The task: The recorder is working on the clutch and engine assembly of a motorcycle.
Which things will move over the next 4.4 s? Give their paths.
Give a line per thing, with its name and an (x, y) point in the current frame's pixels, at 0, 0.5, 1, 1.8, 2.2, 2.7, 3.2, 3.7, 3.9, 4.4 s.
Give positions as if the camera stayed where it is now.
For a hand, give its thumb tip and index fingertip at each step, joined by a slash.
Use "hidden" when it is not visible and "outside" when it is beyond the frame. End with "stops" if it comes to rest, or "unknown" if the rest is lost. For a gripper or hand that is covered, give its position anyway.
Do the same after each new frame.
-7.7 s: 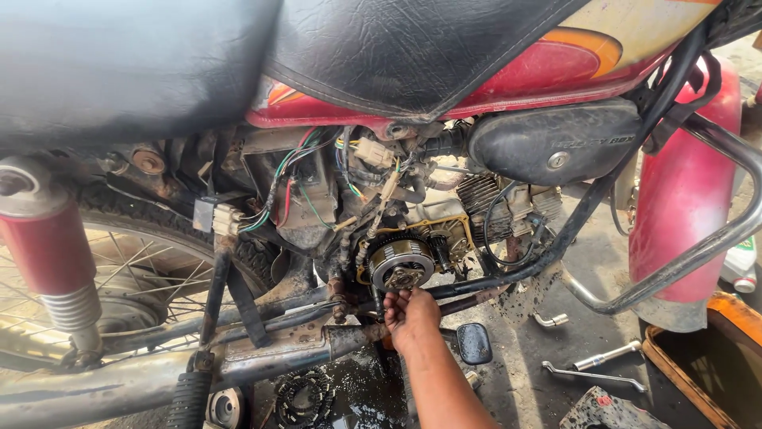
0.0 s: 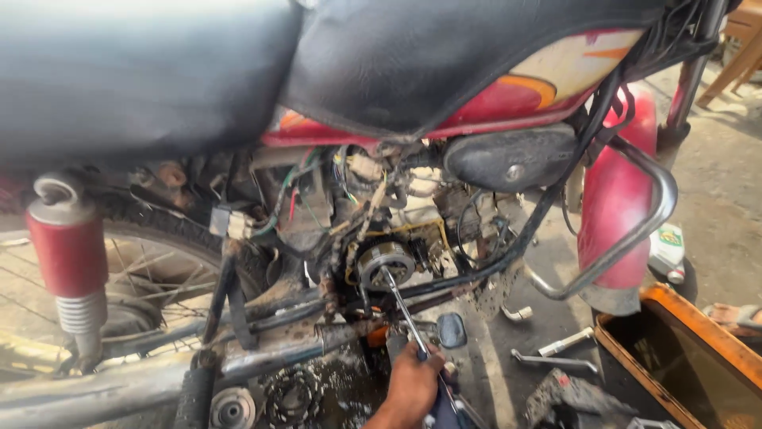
T-handle socket wrench with blue handle and purple cloth wrap: (436, 374) (433, 377) (440, 378) (440, 376) (447, 383) (439, 377) (446, 390) (448, 381) stops
left hand: (440, 358)/(436, 356) (438, 354)/(435, 349) (441, 349)/(437, 343) (441, 346)/(436, 341) (442, 345)/(437, 339) (439, 345)/(433, 338) (447, 359)/(444, 356) (444, 349)/(441, 346) (446, 351)/(444, 350) (447, 360)/(442, 356)

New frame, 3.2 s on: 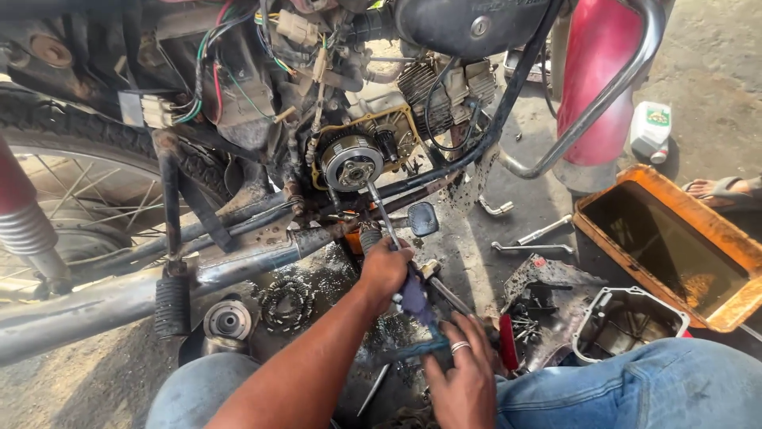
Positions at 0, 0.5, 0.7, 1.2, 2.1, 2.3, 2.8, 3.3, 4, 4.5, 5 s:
T-handle socket wrench with blue handle and purple cloth wrap: (410, 279) (412, 271) (411, 274) (411, 271) (409, 263) (411, 266) (411, 268) (410, 259) (414, 265) stops
left hand: (411, 250)/(410, 249) (409, 242)/(407, 240) (411, 244)/(409, 244) (413, 253)/(409, 250) (408, 249)/(403, 249) (407, 247)/(401, 243) (407, 244)/(399, 242) stops
right hand: (428, 356)/(448, 323) (435, 345)/(450, 310) (434, 336)/(449, 310) (449, 332)/(470, 295) (468, 365)/(472, 332) (415, 391)/(422, 354) (461, 326)/(450, 338) (457, 333)/(460, 336) (463, 337)/(458, 350) (449, 345)/(459, 337) (477, 316)/(451, 330)

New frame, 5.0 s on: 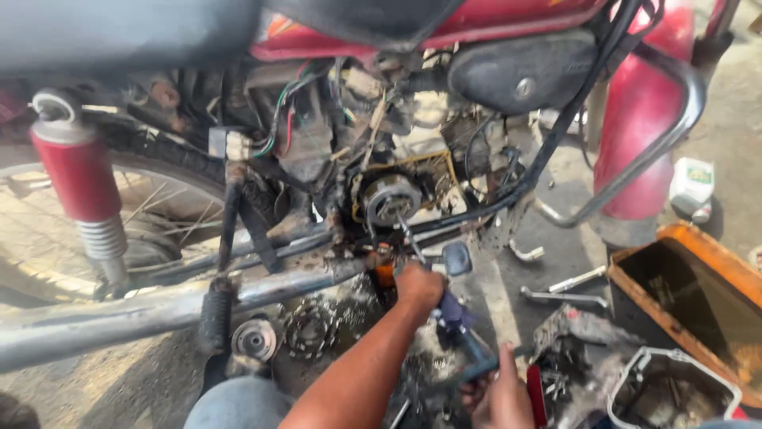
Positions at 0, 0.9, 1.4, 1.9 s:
left hand: (432, 276)/(425, 272) (441, 273)/(435, 268) (442, 269)/(440, 262) (445, 265)/(444, 261)
right hand: (504, 350)/(476, 363) (500, 359)/(499, 350) (459, 373)/(470, 343) (497, 363)/(513, 349)

